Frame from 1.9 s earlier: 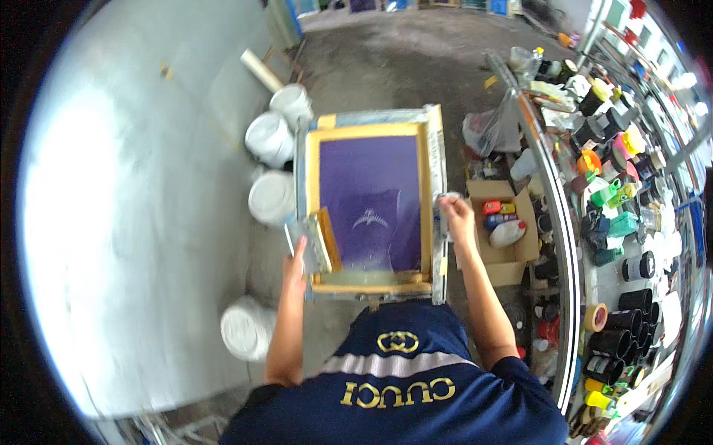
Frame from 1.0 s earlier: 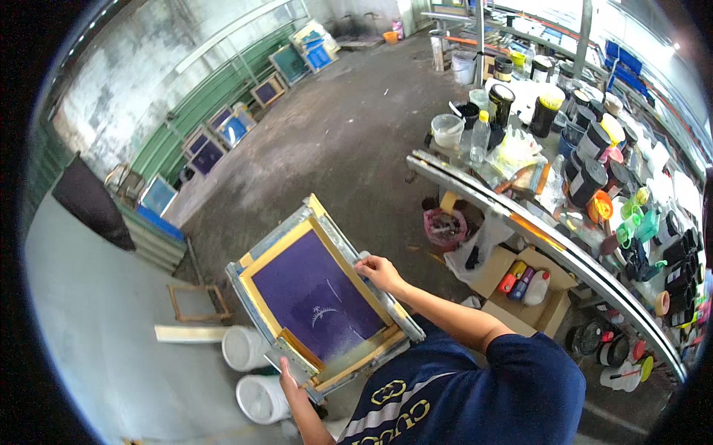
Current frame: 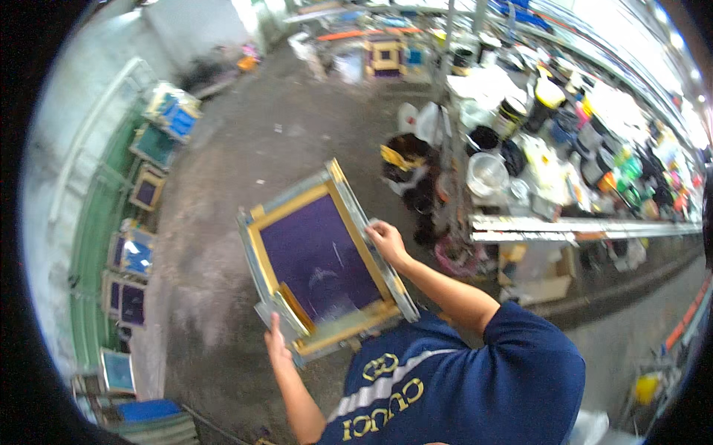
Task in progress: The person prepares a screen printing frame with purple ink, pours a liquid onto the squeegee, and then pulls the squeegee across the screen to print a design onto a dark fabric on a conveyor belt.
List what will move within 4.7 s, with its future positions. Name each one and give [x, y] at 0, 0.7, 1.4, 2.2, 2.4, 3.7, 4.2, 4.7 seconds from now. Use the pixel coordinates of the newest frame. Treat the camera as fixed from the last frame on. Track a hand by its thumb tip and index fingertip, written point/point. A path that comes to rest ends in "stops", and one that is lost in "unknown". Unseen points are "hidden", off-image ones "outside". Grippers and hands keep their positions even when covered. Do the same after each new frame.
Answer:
purple screen printing frame: [323, 263] [376, 195] [388, 166] [385, 156] stops
metal-handled squeegee: [285, 313] [325, 197] [349, 160] [328, 126] [326, 138] [351, 157] [350, 157] [385, 190]
clear bottle with yellow cap: [531, 187] [531, 187] [531, 187] [531, 187] [531, 180] [392, 205] [385, 201] [391, 194]
left hand: [275, 314]/[281, 319] [319, 190]/[322, 201] [345, 149]/[348, 162] [322, 122]/[324, 128] [321, 142]/[320, 142] [348, 159]/[346, 163] [346, 165]/[341, 167] [380, 192]/[375, 195]
right hand: [368, 230]/[368, 231] [427, 202]/[427, 203] [427, 191]/[429, 193] [540, 188]/[576, 205] [538, 184]/[563, 195] [381, 222]/[393, 210] [377, 218]/[388, 203] [388, 217]/[409, 203]

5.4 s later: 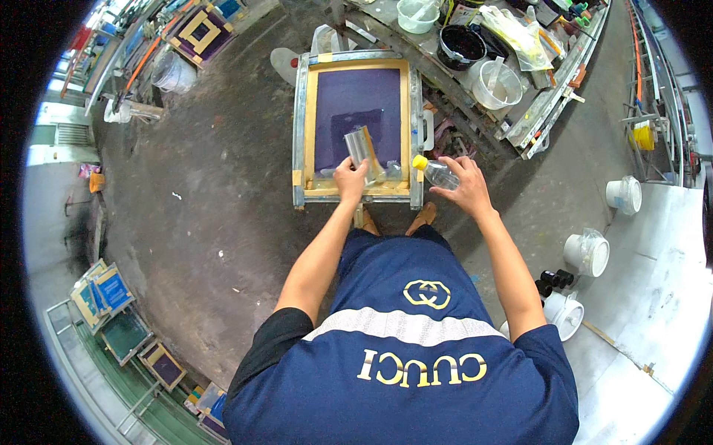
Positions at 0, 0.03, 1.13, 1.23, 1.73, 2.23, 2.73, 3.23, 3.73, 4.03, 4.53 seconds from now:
metal-handled squeegee: [363, 154] [368, 153] [372, 182] [357, 177] [371, 154] [318, 155] [307, 158] [385, 151] [319, 156] [372, 154] [319, 162]
clear bottle with yellow cap: [441, 176] [441, 174] [468, 187] [472, 185] [463, 180] [431, 176] [417, 174] [448, 170] [456, 179] [450, 172] [458, 182]
left hand: [364, 160]/[360, 162] [370, 157]/[366, 159] [361, 190]/[373, 178] [340, 182]/[349, 171] [371, 163]/[368, 165] [319, 162]/[313, 168] [311, 169]/[305, 173] [385, 160]/[380, 163] [322, 166]/[317, 167] [373, 161]/[369, 163] [318, 175]/[312, 169]
right hand: [435, 189]/[443, 159] [435, 188]/[444, 158] [455, 199]/[472, 174] [459, 199]/[477, 174] [451, 195]/[467, 167] [420, 193]/[418, 165] [406, 185]/[404, 167] [436, 181]/[442, 152] [445, 192]/[460, 164] [440, 186]/[454, 155] [447, 195]/[461, 167]

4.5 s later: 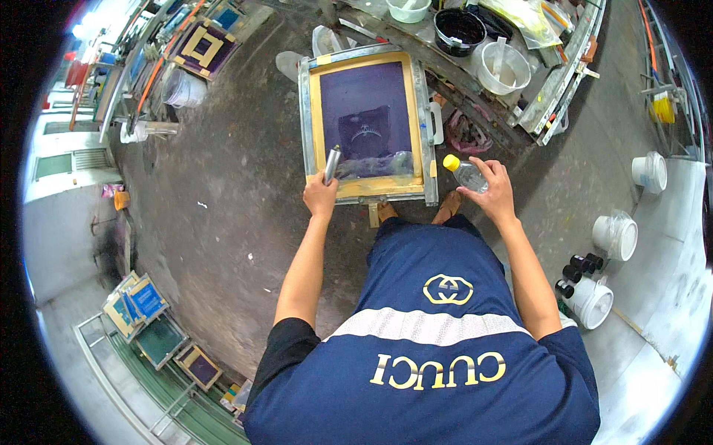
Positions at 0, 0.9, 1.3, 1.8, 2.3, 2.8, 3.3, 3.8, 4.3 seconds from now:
metal-handled squeegee: [332, 165] [338, 169] [388, 151] [330, 152] [324, 160] [386, 146] [323, 160] [351, 165] [373, 177]
clear bottle with yellow cap: [470, 176] [491, 169] [474, 162] [444, 160] [435, 161] [465, 167] [474, 175] [482, 169] [482, 173]
left hand: [332, 178]/[325, 173] [331, 183]/[326, 179] [388, 160]/[388, 163] [332, 161]/[328, 167] [328, 168]/[321, 177] [388, 156]/[386, 157] [330, 170]/[323, 173] [349, 178]/[343, 169] [358, 179]/[368, 169]
right hand: [461, 190]/[473, 159] [480, 181]/[495, 153] [466, 177]/[475, 145] [434, 173]/[429, 158] [425, 170]/[421, 160] [456, 180]/[457, 150] [467, 188]/[478, 158] [473, 182]/[486, 153] [471, 186]/[485, 156]

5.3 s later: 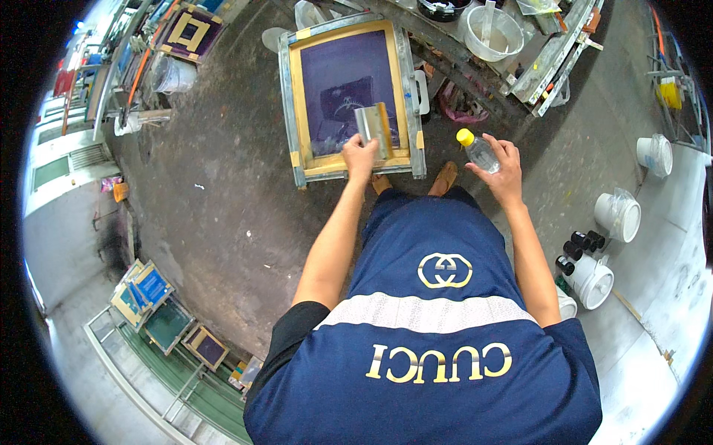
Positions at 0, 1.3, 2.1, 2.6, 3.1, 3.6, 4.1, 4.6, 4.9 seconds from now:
metal-handled squeegee: [374, 130] [320, 125] [379, 126] [320, 140] [376, 144] [321, 138] [367, 132] [342, 131] [331, 123]
clear bottle with yellow cap: [481, 154] [427, 135] [448, 135] [461, 145] [455, 137] [486, 153] [470, 142] [437, 144] [426, 138]
left hand: [375, 139]/[371, 140] [323, 134]/[316, 145] [380, 136]/[377, 137] [319, 154]/[313, 148] [364, 153]/[376, 143] [325, 152]/[320, 152] [367, 142]/[364, 139] [344, 138]/[339, 137] [334, 134]/[330, 135]
right hand: [472, 166]/[486, 136] [412, 139]/[411, 134] [438, 147]/[438, 115] [456, 160]/[465, 128] [447, 150]/[457, 118] [476, 164]/[491, 136] [461, 157]/[474, 124] [425, 160]/[421, 128] [412, 145]/[409, 135]

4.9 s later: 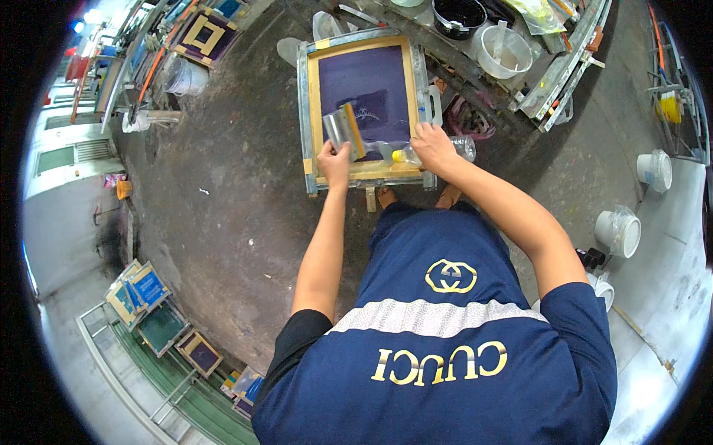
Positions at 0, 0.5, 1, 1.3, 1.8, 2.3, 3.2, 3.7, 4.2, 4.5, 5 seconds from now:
purple screen printing frame: [364, 107] [364, 107] [364, 107] [364, 107] [364, 107] [364, 107] [360, 115] [237, 146] [154, 170] [131, 143] [139, 25]
metal-handled squeegee: [344, 132] [315, 147] [387, 137] [326, 139] [395, 136] [339, 146] [328, 164] [200, 195] [144, 237] [123, 211] [113, 75]
clear bottle with yellow cap: [436, 151] [428, 153] [454, 136] [543, 86] [543, 27] [537, 30] [544, 26] [544, 26] hidden hidden hidden
left hand: [347, 143]/[342, 145] [319, 158]/[312, 157] [386, 146]/[384, 147] [330, 151]/[324, 157] [397, 147]/[393, 148] [344, 154]/[338, 153] [321, 182]/[315, 165] [193, 202]/[193, 206] [133, 238]/[142, 239] [112, 217]/[120, 215] [104, 78]/[112, 76]
right hand: [423, 157]/[420, 147] [415, 158]/[413, 149] [447, 152]/[450, 118] [534, 86]/[548, 70] [526, 19]/[549, 19] [525, 20]/[546, 19] [424, 104]/[427, 100] [304, 118]/[311, 114] [163, 132]/[167, 129] [127, 101]/[133, 90] [143, 2]/[147, 2]

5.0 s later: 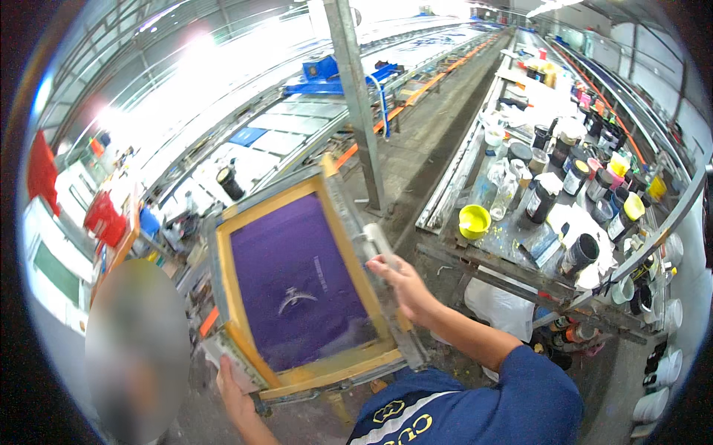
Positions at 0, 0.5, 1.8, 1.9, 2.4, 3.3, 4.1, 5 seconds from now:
purple screen printing frame: [303, 286] [392, 135] [451, 52] [446, 49] [452, 39] [468, 35] [483, 29] [484, 27]
metal-handled squeegee: [237, 358] [332, 165] [425, 68] [418, 62] [427, 49] [448, 41] [470, 33] [473, 31]
left hand: [220, 360]/[229, 354] [321, 156]/[327, 164] [422, 62]/[420, 68] [416, 57]/[416, 62] [425, 45]/[426, 50] [446, 38]/[446, 41] [469, 32]/[468, 34] [472, 29]/[471, 31]
right hand: [372, 263]/[370, 262] [462, 166]/[462, 167] [481, 69]/[482, 72] [472, 62]/[473, 65] [471, 46]/[471, 48] [481, 38]/[482, 39] [495, 37]/[496, 38] [494, 32]/[495, 33]

